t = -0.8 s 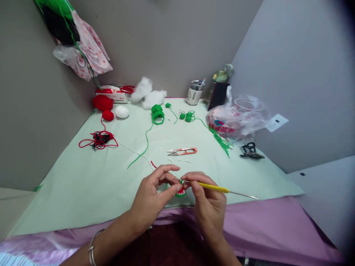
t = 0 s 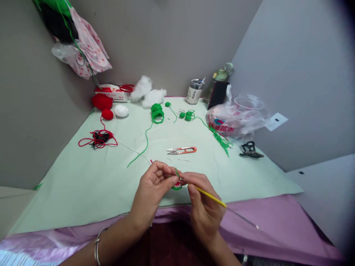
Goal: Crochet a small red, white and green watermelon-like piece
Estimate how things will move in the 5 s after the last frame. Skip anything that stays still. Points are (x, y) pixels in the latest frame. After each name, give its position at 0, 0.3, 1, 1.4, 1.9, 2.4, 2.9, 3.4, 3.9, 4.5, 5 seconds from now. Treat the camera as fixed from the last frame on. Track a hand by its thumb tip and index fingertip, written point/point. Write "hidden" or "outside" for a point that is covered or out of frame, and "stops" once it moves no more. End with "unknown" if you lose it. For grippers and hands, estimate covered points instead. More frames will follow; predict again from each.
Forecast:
yellow-handled crochet hook: (211, 197) (188, 217) (185, 214) (212, 206) (219, 193) (221, 191) (217, 191) (218, 187) (218, 183) (216, 190) (218, 183)
crocheted watermelon piece: (177, 184) (177, 178) (179, 179) (180, 183) (176, 183) (176, 188) (178, 189) (171, 191) (174, 193) (178, 191) (171, 194)
left hand: (180, 175)/(169, 175) (180, 171)/(171, 159) (179, 170)/(173, 157) (185, 175)/(180, 160) (181, 174)/(179, 162) (183, 179)/(181, 168) (183, 179)/(180, 168) (180, 182)/(179, 174) (181, 185)/(178, 178) (183, 182)/(179, 174) (180, 185)/(179, 179)
right hand: (188, 184)/(181, 179) (178, 188)/(170, 178) (177, 188)/(172, 179) (188, 184)/(182, 180) (196, 182)/(190, 178) (197, 182)/(191, 182) (193, 181)/(188, 181) (197, 181)/(190, 181) (199, 179)/(192, 181) (194, 181)/(187, 180) (199, 178)/(191, 182)

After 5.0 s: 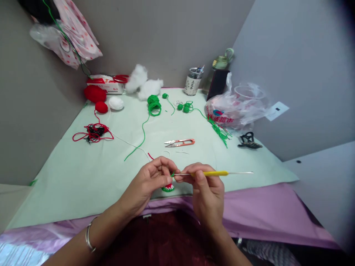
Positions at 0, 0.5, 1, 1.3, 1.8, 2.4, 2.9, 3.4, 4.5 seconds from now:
yellow-handled crochet hook: (215, 174) (213, 177) (214, 172) (212, 177) (213, 173) (211, 172) (212, 201) (206, 207) (216, 190)
crocheted watermelon piece: (168, 185) (178, 181) (180, 177) (179, 178) (179, 180) (176, 177) (174, 181) (176, 185) (178, 183)
left hand: (177, 177)/(176, 171) (183, 175)/(176, 166) (172, 170)/(172, 166) (178, 168)/(175, 156) (165, 158)/(163, 155) (168, 172)/(179, 171) (180, 170)/(179, 160) (184, 173)/(183, 162) (184, 174)/(183, 159)
right hand: (196, 169)/(188, 173) (192, 170)/(185, 171) (195, 166)/(189, 167) (190, 169)/(184, 170) (193, 169)/(186, 171) (192, 168)/(185, 170) (183, 182)/(177, 175) (182, 183)/(178, 178) (188, 175)/(182, 173)

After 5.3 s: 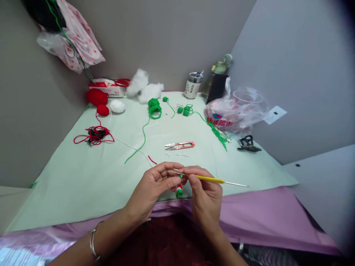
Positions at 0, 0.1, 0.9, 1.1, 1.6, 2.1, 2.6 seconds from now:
yellow-handled crochet hook: (210, 180) (210, 179) (217, 181) (207, 213) (218, 192) (216, 172) (227, 156)
crocheted watermelon piece: (179, 190) (178, 187) (180, 188) (177, 186) (172, 188) (168, 193) (176, 182)
left hand: (184, 177)/(183, 168) (183, 176)/(181, 166) (176, 168)/(172, 163) (176, 170)/(173, 166) (177, 167)/(175, 164) (181, 174)/(176, 172) (182, 169)/(182, 162)
right hand: (188, 172)/(183, 172) (188, 172)/(183, 172) (195, 176)/(186, 175) (183, 189)/(176, 180) (192, 181)/(187, 179) (204, 168)/(197, 174) (225, 150)/(213, 155)

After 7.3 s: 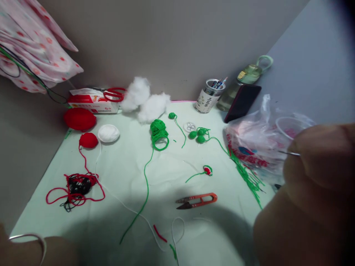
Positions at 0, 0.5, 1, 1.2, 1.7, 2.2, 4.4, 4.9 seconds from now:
yellow-handled crochet hook: hidden hidden (215, 173) (215, 173) (182, 228) (197, 202) (168, 94) (186, 143)
red yarn strand: (76, 189) (76, 189) (100, 182) (88, 181) (159, 208) (146, 189) (104, 174) (126, 130)

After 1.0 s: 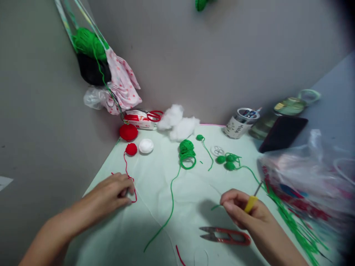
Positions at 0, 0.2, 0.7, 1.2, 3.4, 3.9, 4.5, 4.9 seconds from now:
yellow-handled crochet hook: (250, 205) (250, 205) (211, 254) (230, 229) (213, 130) (226, 169) (233, 163) (228, 173)
red yarn strand: (129, 186) (121, 183) (179, 230) (170, 205) (138, 180) (161, 145) (174, 164) (194, 175)
left hand: (128, 200)/(129, 201) (130, 199)/(130, 207) (186, 249)/(187, 247) (175, 221)/(180, 228) (73, 161)/(70, 166) (115, 116)/(113, 121) (155, 135)/(157, 131) (199, 174)/(196, 175)
right hand: (222, 199)/(221, 208) (221, 200)/(218, 208) outside/(184, 250) (205, 240)/(192, 216) (187, 130)/(188, 121) (200, 169)/(201, 188) (214, 160)/(212, 173) (206, 170)/(203, 183)

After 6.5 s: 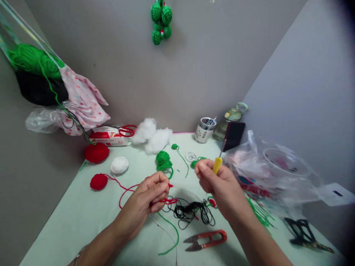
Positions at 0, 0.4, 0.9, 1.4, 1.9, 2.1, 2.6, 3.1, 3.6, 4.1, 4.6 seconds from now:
yellow-handled crochet hook: (217, 166) (193, 186) (196, 175) (204, 173) (203, 170) (239, 158) (192, 187) (205, 169) (166, 202) (237, 187) (235, 190)
red yarn strand: (168, 194) (173, 193) (174, 196) (170, 195) (175, 196) (165, 193) (173, 196) (163, 199) (143, 181) (139, 174) (159, 188)
left hand: (174, 179)/(164, 191) (176, 181)/(169, 193) (178, 185)/(172, 196) (175, 182)/(169, 189) (178, 182)/(172, 191) (169, 178)/(163, 185) (179, 182)/(174, 191) (169, 173)/(166, 180) (137, 163)/(137, 160) unknown
right hand: (196, 161)/(195, 173) (174, 187)/(181, 195) (176, 188)/(181, 193) (186, 173)/(190, 188) (192, 170)/(199, 182) (217, 154)/(224, 169) (175, 181)/(180, 194) (183, 168)/(183, 164) (145, 215)/(144, 204) (222, 185)/(226, 200) (220, 186)/(216, 196)

